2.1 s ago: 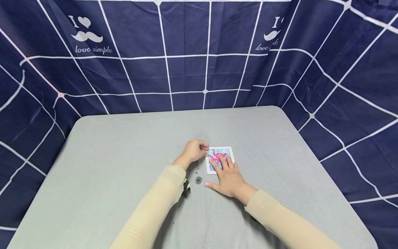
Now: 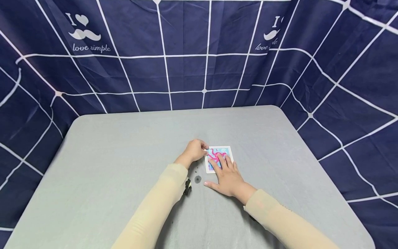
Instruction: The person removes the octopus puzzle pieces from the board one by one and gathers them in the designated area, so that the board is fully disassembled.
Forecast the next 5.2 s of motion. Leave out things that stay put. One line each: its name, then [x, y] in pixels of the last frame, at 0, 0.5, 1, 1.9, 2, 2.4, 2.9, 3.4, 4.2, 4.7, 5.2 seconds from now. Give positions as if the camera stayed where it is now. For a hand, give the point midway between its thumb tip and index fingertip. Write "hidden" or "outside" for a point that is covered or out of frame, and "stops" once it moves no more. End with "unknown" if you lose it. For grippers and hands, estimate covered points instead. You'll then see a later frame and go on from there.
blue and pink corner puzzle piece: [211, 152] [211, 152] [211, 152] [210, 151] [210, 151] [210, 151] [207, 153] [210, 152] [203, 149] [196, 150] [195, 151]
left hand: [214, 152] [213, 151] [213, 150] [213, 149] [213, 150] [213, 150] [210, 151] [212, 153] [206, 149] [199, 150] [198, 151]

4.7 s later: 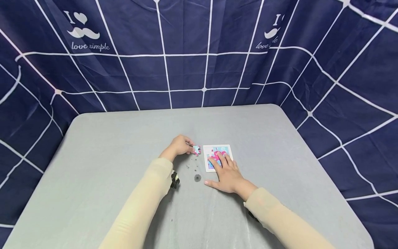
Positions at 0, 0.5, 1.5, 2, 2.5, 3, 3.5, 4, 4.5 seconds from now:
blue and pink corner puzzle piece: [197, 149] [195, 150] [186, 152] [175, 152] [170, 153] stops
left hand: [200, 149] [199, 150] [188, 152] [178, 152] [172, 154] [172, 154] [172, 153] [181, 150] [199, 151]

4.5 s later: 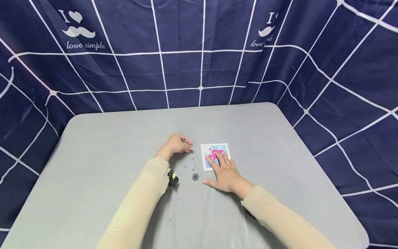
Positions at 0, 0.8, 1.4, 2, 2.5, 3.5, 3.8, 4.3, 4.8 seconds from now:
left hand: [198, 147] [211, 147] [214, 147] [215, 147] [217, 148] [217, 148] [216, 148] [215, 147] [210, 143]

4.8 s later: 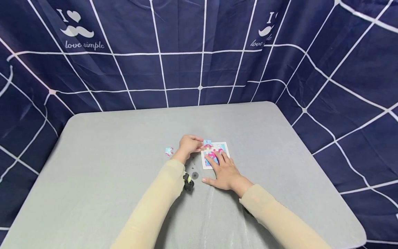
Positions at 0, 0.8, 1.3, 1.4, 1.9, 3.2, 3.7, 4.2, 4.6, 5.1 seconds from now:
blue and pink edge puzzle piece: [208, 143] [194, 143] [187, 145] [186, 147] [185, 150] stops
left hand: [209, 142] [194, 142] [187, 144] [187, 145] [186, 151] [181, 149] [187, 144] [201, 143] [212, 142] [220, 143]

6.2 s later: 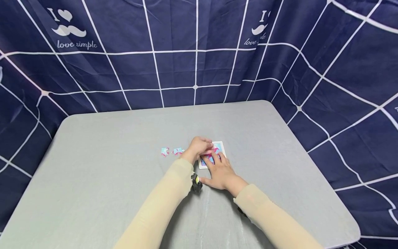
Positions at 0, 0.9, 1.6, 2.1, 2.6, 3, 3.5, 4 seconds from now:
blue and pink corner puzzle piece: [218, 147] [218, 147] [218, 147] [218, 146] [214, 143] [209, 142] [197, 145] [192, 148]
left hand: [218, 144] [219, 142] [219, 142] [220, 144] [217, 140] [211, 139] [200, 143] [194, 147]

